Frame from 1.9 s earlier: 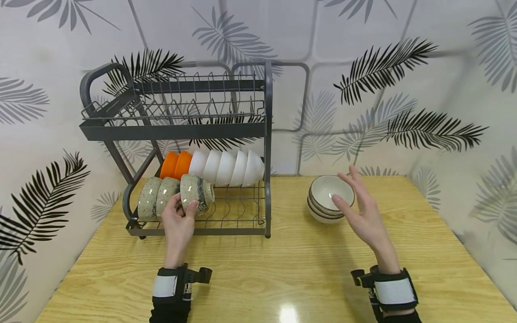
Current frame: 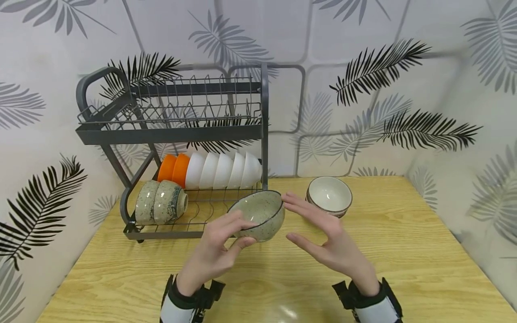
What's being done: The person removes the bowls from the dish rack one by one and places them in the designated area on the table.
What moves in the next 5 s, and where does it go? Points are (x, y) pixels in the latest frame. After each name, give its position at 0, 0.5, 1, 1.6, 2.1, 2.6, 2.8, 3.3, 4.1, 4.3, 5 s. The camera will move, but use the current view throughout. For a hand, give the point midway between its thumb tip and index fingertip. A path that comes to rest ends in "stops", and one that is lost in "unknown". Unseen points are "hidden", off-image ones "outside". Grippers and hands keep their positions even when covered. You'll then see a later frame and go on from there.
speckled gray-green ceramic bowl: (258, 215) (271, 225) (272, 225) (275, 220) (288, 217) (314, 195) (330, 176) (368, 169) (373, 202) (374, 203) (376, 206)
left hand: (260, 228) (273, 241) (274, 241) (275, 236) (276, 227) (275, 225) (275, 225) (274, 223) (269, 221) (268, 220) (230, 203)
right hand: (284, 217) (278, 240) (278, 246) (282, 240) (292, 234) (313, 209) (327, 194) (356, 181) (360, 208) stops

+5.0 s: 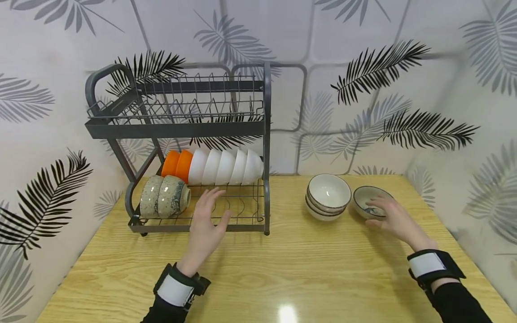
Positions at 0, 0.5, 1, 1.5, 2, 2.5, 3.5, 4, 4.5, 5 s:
speckled gray-green ceramic bowl: (173, 196) (173, 196) (173, 196) (175, 195) (175, 194) (175, 195) (187, 192) (200, 194) (210, 199) (231, 213)
left hand: (232, 199) (203, 193) (191, 190) (184, 185) (182, 182) (183, 181) (192, 183) (209, 194) (222, 206) (241, 226)
right hand: (358, 209) (351, 212) (344, 218) (344, 220) (342, 220) (337, 220) (336, 221) (333, 217) (328, 218) (319, 224)

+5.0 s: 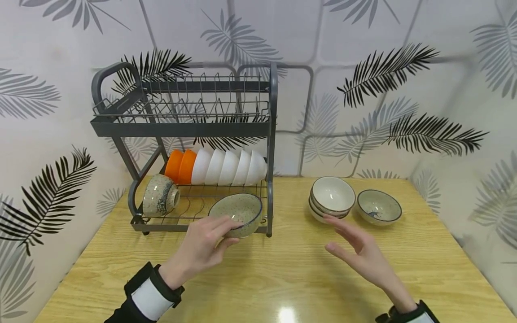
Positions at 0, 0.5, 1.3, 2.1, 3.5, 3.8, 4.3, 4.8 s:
speckled gray-green ceramic bowl: (236, 214) (260, 232) (280, 246) (285, 251) (309, 243) (323, 238) (345, 224) (368, 210)
left hand: (244, 227) (260, 247) (275, 260) (278, 265) (281, 258) stops
right hand: (323, 227) (307, 237) (286, 258) (287, 272) (309, 264) (321, 258) (340, 244) (358, 229)

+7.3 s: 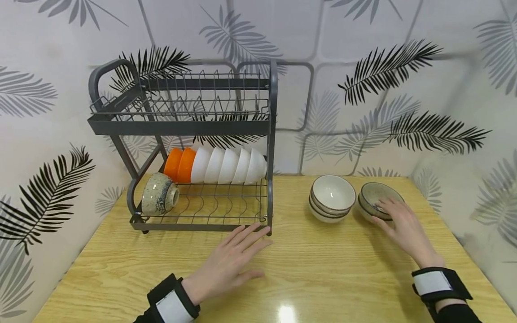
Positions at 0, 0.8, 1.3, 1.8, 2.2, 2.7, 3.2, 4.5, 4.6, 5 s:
speckled gray-green ceramic bowl: (159, 195) (159, 195) (159, 195) (159, 195) (160, 192) (161, 193) (161, 193) (173, 192) (177, 191) (193, 195)
left hand: (269, 249) (239, 212) (203, 190) (177, 183) (168, 181) (166, 177) (169, 178) (177, 179) (181, 180) (199, 185)
right hand: (365, 207) (369, 212) (372, 213) (375, 213) (375, 215) (373, 215) (372, 217) (367, 215) (366, 215) (359, 215)

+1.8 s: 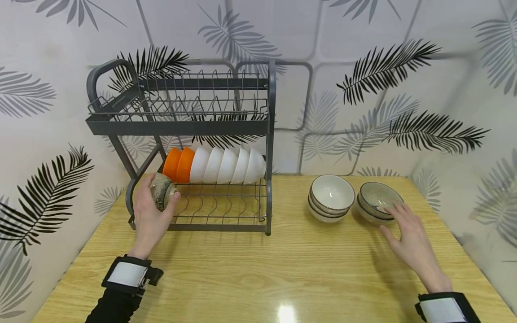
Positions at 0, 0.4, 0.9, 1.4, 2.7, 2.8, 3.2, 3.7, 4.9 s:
speckled gray-green ceramic bowl: (160, 192) (159, 192) (160, 193) (160, 193) (171, 192) (176, 191) (191, 195) (206, 199) (247, 216)
left hand: (175, 183) (166, 181) (165, 177) (168, 178) (176, 179) (180, 180) (197, 185) (215, 194) (259, 221)
right hand: (374, 213) (374, 214) (372, 215) (371, 216) (366, 215) (365, 214) (357, 215) (344, 216) (303, 219)

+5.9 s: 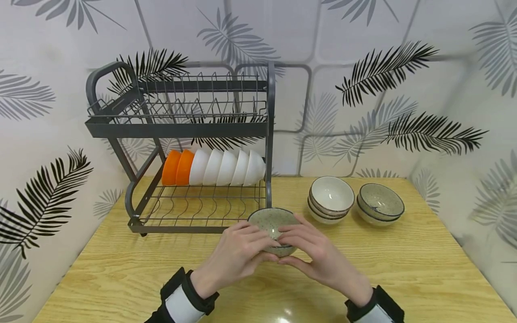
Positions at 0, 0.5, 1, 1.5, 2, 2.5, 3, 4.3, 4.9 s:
speckled gray-green ceramic bowl: (274, 231) (280, 234) (294, 236) (319, 231) (344, 223) (365, 217) (380, 212) (384, 195) (384, 196)
right hand: (277, 246) (284, 252) (296, 254) (318, 250) (339, 242) (357, 236) (369, 229) (369, 206) (367, 204)

